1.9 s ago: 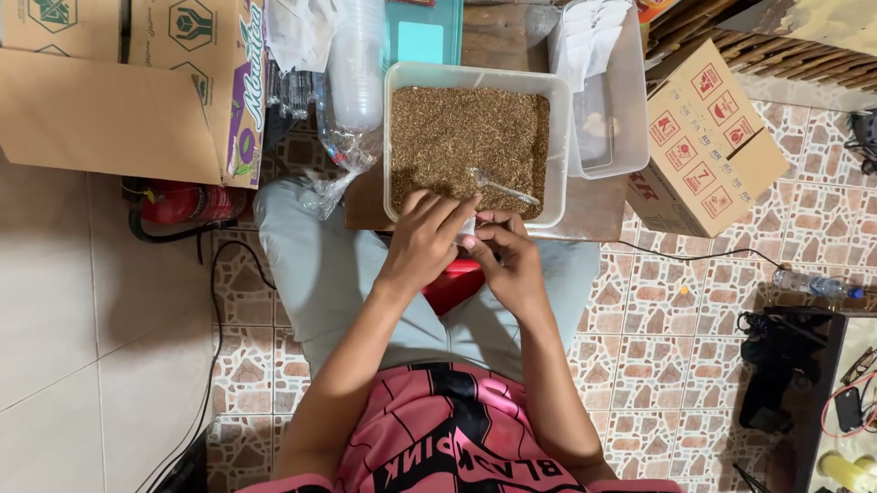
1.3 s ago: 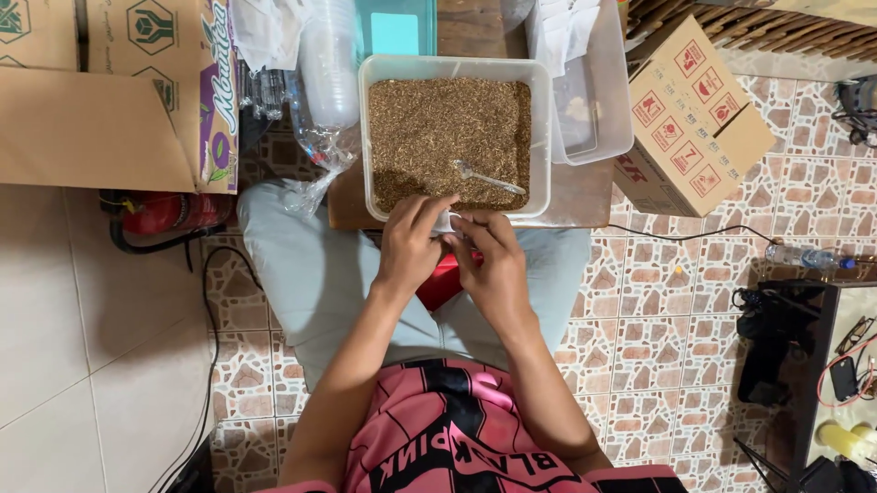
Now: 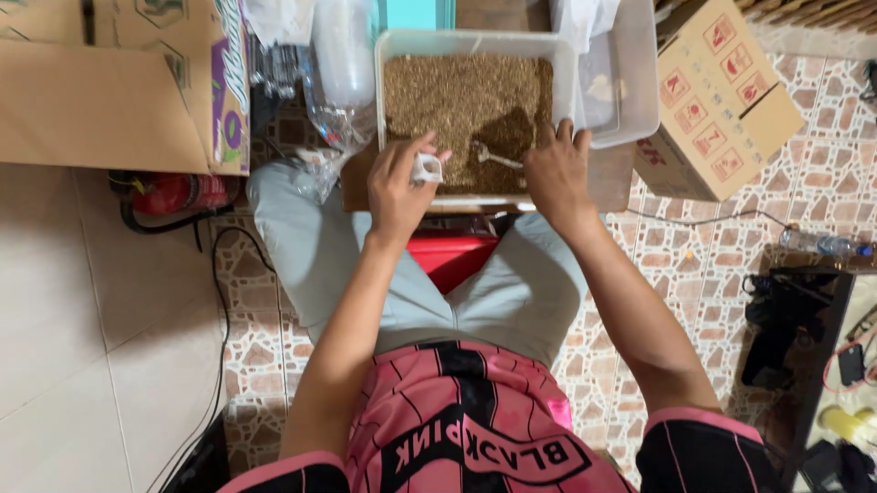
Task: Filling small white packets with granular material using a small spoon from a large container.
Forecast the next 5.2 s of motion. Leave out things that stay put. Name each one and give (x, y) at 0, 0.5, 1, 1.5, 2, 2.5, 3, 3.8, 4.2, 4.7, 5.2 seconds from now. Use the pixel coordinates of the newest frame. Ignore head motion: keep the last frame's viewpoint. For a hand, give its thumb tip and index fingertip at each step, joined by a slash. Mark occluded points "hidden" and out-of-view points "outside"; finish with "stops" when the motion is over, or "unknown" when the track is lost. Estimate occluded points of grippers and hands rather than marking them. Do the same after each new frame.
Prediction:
small white packet: (426, 168) (427, 167) (418, 169) (361, 167) (388, 156) (451, 144) (443, 145) (458, 154) stops
small metal spoon: (503, 160) (503, 158) (493, 154) (475, 139) (489, 141) (537, 130) (552, 124) (521, 137) (523, 134) (511, 131) (502, 125)
left hand: (447, 158)/(434, 137) (450, 154)/(433, 133) (443, 153)/(423, 126) (393, 147)/(362, 115) (413, 138)/(391, 104) (480, 148)/(460, 98) (472, 154)/(450, 101) (487, 166)/(476, 118) (489, 169)/(479, 120) (484, 168)/(472, 119) (489, 166)/(469, 121)
right hand: (549, 169)/(538, 176) (547, 166)/(545, 164) (530, 167)/(533, 156) (480, 129)/(474, 133) (525, 125)/(504, 133) (594, 112)/(566, 120) (603, 113)/(576, 121) (570, 115)/(545, 128) (564, 109)/(539, 123) (542, 106)/(519, 121) (527, 92)/(512, 116)

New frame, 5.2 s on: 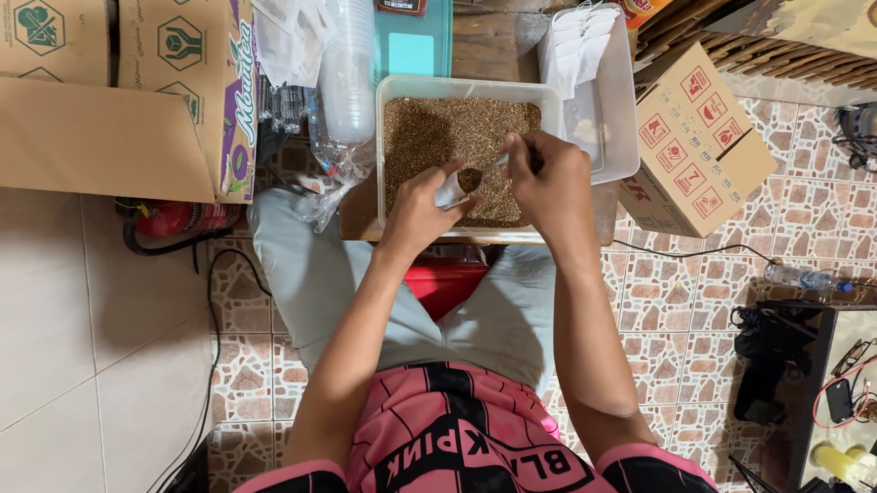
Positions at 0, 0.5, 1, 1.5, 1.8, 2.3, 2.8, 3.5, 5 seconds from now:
small white packet: (449, 190) (451, 185) (451, 184) (446, 186) (375, 184) (389, 189) (424, 189) (442, 190) (439, 190)
small metal spoon: (493, 166) (490, 164) (485, 168) (492, 172) (496, 164) (474, 182) (521, 167) (505, 167) (495, 174)
left hand: (481, 202)/(463, 160) (482, 195)/(462, 148) (486, 194)/(458, 142) (483, 192)/(454, 140) (416, 186)/(377, 148) (422, 191)/(392, 147) (455, 198)/(432, 148) (472, 201)/(455, 145) (479, 194)/(447, 142)
right hand: (515, 138)/(502, 159) (513, 144)/(503, 159) (499, 152)/(495, 160) (513, 155)/(503, 171) (522, 150)/(511, 161) (498, 165)/(485, 177) (559, 154)/(537, 161) (550, 145)/(527, 160) (522, 165)/(507, 169)

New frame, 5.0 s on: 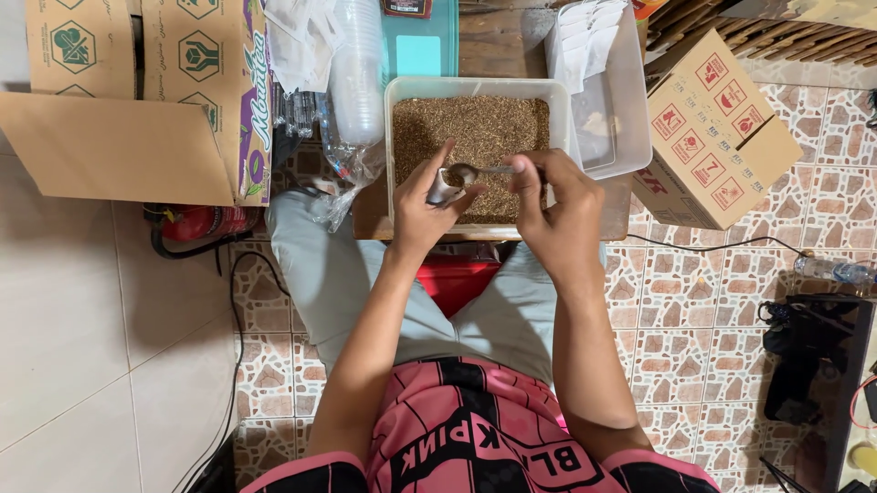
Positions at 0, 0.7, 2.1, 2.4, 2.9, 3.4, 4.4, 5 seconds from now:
small white packet: (443, 188) (443, 190) (460, 185) (477, 161) (485, 158) (473, 171) stops
small metal spoon: (495, 170) (497, 176) (492, 193) stops
left hand: (482, 191)/(448, 140) (484, 189)/(450, 137) (488, 210)/(446, 138) (486, 192)/(452, 119) (466, 159)/(474, 151) (455, 171)/(461, 168) (447, 183)/(454, 179) (453, 182)/(459, 179)
right hand: (520, 160)/(505, 164) (531, 168)/(512, 171) (476, 187)/(487, 178) (506, 158)/(507, 159) (510, 153)/(509, 155) (495, 170)/(492, 175) stops

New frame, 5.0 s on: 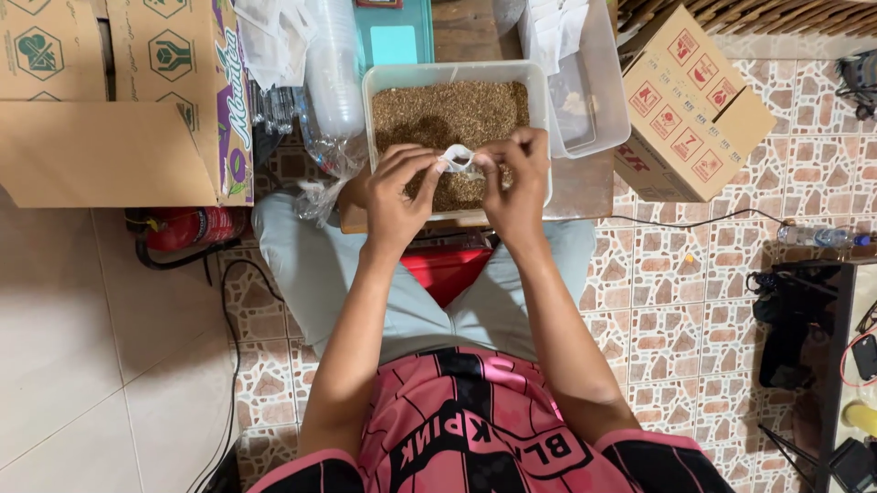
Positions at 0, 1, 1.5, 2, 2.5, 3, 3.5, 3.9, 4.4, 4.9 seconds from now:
small white packet: (458, 159) (453, 167) (397, 149) (389, 156) (391, 159) (388, 160) (410, 162) (415, 163) stops
small metal spoon: (477, 175) (488, 180) (492, 181) (489, 180) (476, 170) (454, 178) (502, 160) (505, 164) stops
left hand: (438, 165)/(444, 161) (477, 187)/(432, 123) (420, 166)/(382, 131) (413, 162)/(385, 144) (411, 160)/(382, 143) (408, 159)/(377, 135) (422, 169)/(404, 145) (426, 173)/(408, 149) stops
right hand: (480, 151)/(479, 158) (461, 175)/(467, 173) (518, 181)/(525, 180) (528, 185)/(522, 185) (511, 177)/(509, 173) (475, 171)/(469, 171) (548, 155)/(535, 159) (548, 160)/(536, 165) stops

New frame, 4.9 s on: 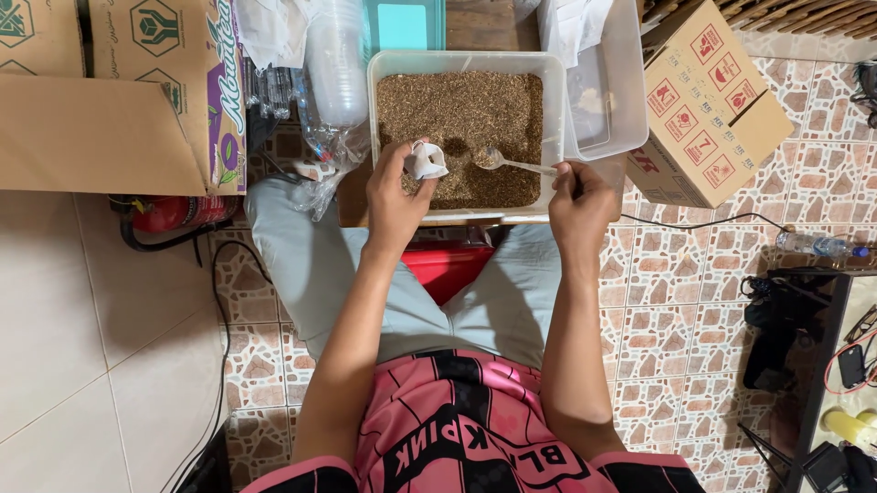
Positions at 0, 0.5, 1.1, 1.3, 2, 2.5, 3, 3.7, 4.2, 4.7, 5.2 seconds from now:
small white packet: (426, 162) (433, 161) (431, 162) (419, 165) (412, 166) (407, 167) (418, 168) (435, 166) (434, 165) (435, 164) (420, 155)
small metal spoon: (521, 166) (519, 154) (465, 170) (478, 172) (506, 183) (503, 177) (510, 167) (503, 157) (493, 158) (515, 158) (518, 184)
left hand: (432, 172)/(419, 145) (434, 171)/(425, 145) (437, 172)/(426, 138) (439, 168)/(420, 143) (433, 164)/(410, 145) (430, 161)/(406, 141) (437, 164)/(415, 144) (436, 173)/(431, 143) (436, 174)/(426, 150) (435, 174)/(425, 151) (452, 171)/(422, 140)
right hand: (568, 166)/(554, 170) (579, 151)/(562, 157) (480, 179)/(475, 177) (520, 181)/(512, 175) (531, 184)/(528, 185) (525, 171)/(523, 174) (544, 163)/(534, 167) (560, 146)/(540, 152) (545, 153)/(532, 152) (572, 159)/(555, 161) (552, 189)/(559, 186)

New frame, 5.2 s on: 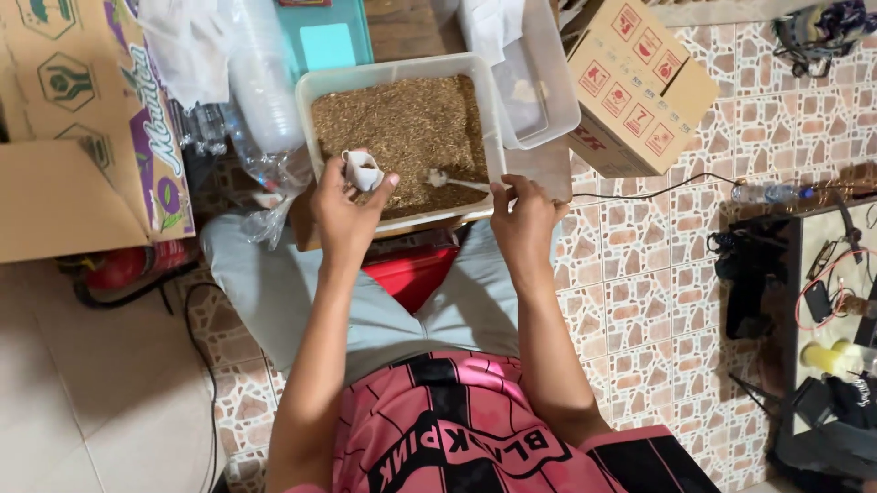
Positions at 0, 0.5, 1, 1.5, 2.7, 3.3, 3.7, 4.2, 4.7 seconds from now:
small white packet: (362, 171) (440, 192) (407, 178) (417, 191) (424, 192) (431, 196) (424, 197) (430, 199) (440, 200)
left hand: (396, 182)/(361, 156) (464, 211)/(430, 178) (404, 186)/(405, 161) (410, 191)/(413, 186) (416, 195)/(419, 193) (411, 190)/(409, 192) (423, 198)/(414, 194) (422, 190)/(421, 190) (429, 193)/(436, 178)
right hand: (496, 184)/(502, 180) (460, 187)/(461, 181) (428, 178)/(427, 179) (433, 184)/(432, 192) (440, 184)/(438, 187) (443, 188)/(445, 182) (437, 196)/(438, 189) (438, 194)/(437, 192) (447, 190)/(447, 181)

